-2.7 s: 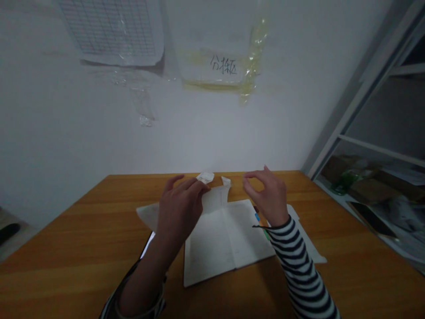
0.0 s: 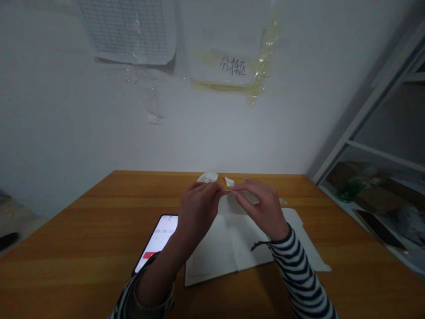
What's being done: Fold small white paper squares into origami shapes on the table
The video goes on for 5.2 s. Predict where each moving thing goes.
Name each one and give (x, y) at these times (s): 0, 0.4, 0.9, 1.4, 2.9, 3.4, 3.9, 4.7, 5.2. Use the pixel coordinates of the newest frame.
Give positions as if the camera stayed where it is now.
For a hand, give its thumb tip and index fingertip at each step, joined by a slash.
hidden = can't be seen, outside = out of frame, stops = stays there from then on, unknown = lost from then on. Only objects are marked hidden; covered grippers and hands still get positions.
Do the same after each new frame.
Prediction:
left hand: (224, 190)/(223, 193) (225, 195)/(227, 196) (221, 192)/(226, 195) (211, 187)/(216, 191) (212, 185)/(215, 183) (216, 189)/(222, 195) (215, 188)/(221, 191) (212, 188)/(223, 190) (217, 185)/(221, 181)
right hand: (233, 193)/(231, 193) (233, 195)/(230, 196) (237, 192)/(234, 193) (240, 190)/(238, 188) (245, 189)/(243, 191) (240, 192)/(237, 193) (232, 192)/(228, 192) (237, 191)/(232, 191) (238, 190)/(234, 189)

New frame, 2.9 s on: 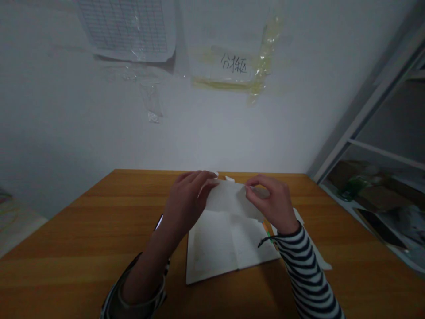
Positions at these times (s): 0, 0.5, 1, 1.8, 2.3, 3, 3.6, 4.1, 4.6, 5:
white lined paper sheet: (232, 198) (231, 202) (230, 200) (231, 198) (230, 198) (225, 202) stops
left hand: (213, 184)/(217, 181) (218, 187)/(224, 193) (216, 186)/(223, 189) (214, 186)/(225, 188) (219, 183)/(223, 179) (220, 187)/(226, 192) (216, 185)/(222, 190) stops
right hand: (247, 187)/(245, 189) (242, 190)/(239, 191) (233, 190)/(229, 190) (238, 189)/(233, 189) (240, 188)/(236, 187) (237, 191)/(233, 190) (241, 190)/(239, 190) stops

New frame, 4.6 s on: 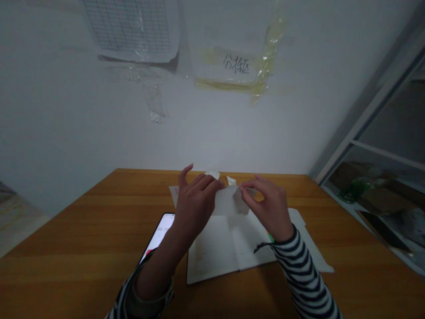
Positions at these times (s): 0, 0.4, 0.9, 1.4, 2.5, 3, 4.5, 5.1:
white lined paper sheet: (224, 201) (224, 201) (224, 200) (225, 201) (214, 194) (224, 201) stops
left hand: (215, 186)/(223, 190) (216, 185)/(223, 189) (217, 185)/(223, 190) (217, 186)/(224, 191) (206, 180)/(214, 184) (218, 188)/(226, 192) (225, 189)/(228, 195) (224, 188)/(226, 195)
right hand: (242, 189)/(240, 190) (242, 190)/(240, 191) (243, 189)/(240, 191) (243, 189)/(241, 191) (270, 177)/(268, 179) (232, 194)/(229, 190) (234, 191)/(232, 192) (234, 192)/(233, 193)

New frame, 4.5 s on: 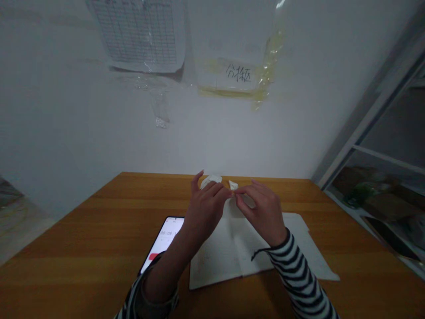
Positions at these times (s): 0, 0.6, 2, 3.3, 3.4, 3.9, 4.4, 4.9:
white lined paper sheet: (230, 206) (230, 206) (221, 191) (247, 183) (246, 184) (250, 195) (247, 211) (245, 218)
left hand: (229, 193)/(231, 199) (227, 193)/(230, 199) (206, 179)/(208, 183) (244, 201)/(237, 196) (253, 210)/(244, 195) (251, 205)/(256, 198) (248, 202)/(253, 210) (246, 200)/(249, 213)
right hand: (237, 196)/(235, 196) (237, 197)/(236, 197) (264, 181)/(263, 181) (253, 183)/(254, 195) (248, 186)/(251, 198) (247, 189)/(247, 199) (243, 191)/(249, 204) (242, 194)/(248, 202)

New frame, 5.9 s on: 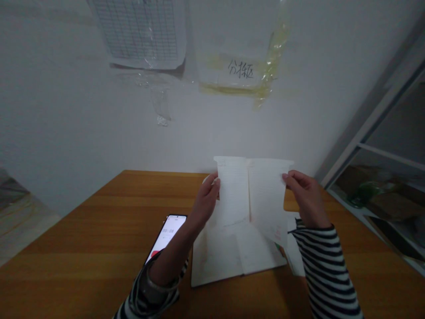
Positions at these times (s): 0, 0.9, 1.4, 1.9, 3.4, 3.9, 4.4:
white lined paper sheet: (256, 199) (265, 240) (270, 262) (258, 269) (292, 261) (274, 267) (272, 264)
open notebook with colored tabs: (236, 253) (237, 242) (232, 239) (223, 236) (157, 198) (162, 185) (172, 187)
left hand: (222, 180)/(225, 174) (206, 232)/(199, 222) (209, 231)/(203, 223) (199, 238)/(191, 219) (130, 210)/(129, 204) (144, 186)/(143, 183) (159, 188)/(138, 189)

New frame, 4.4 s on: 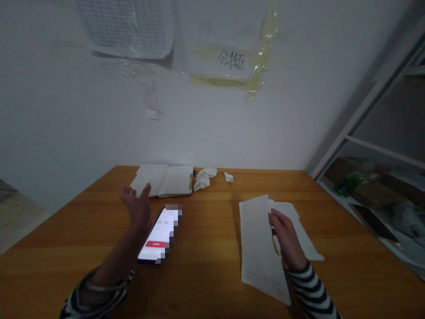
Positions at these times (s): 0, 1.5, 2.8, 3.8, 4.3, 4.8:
white lined paper sheet: (259, 248) (234, 261) (243, 254) (251, 230) (253, 252) (250, 217)
white lined paper half-sheet: hidden hidden hidden (205, 229) (205, 236) (204, 241)
left hand: (150, 182)/(128, 183) (227, 237)/(227, 220) (220, 255)/(222, 234) (214, 250)/(215, 230) (213, 256)/(214, 232) (193, 256)/(192, 231)
right hand: (268, 213)/(265, 220) (237, 238)/(233, 221) (242, 254)/(238, 233) (239, 255)/(236, 231) (243, 295)/(236, 261) (252, 228)/(249, 219)

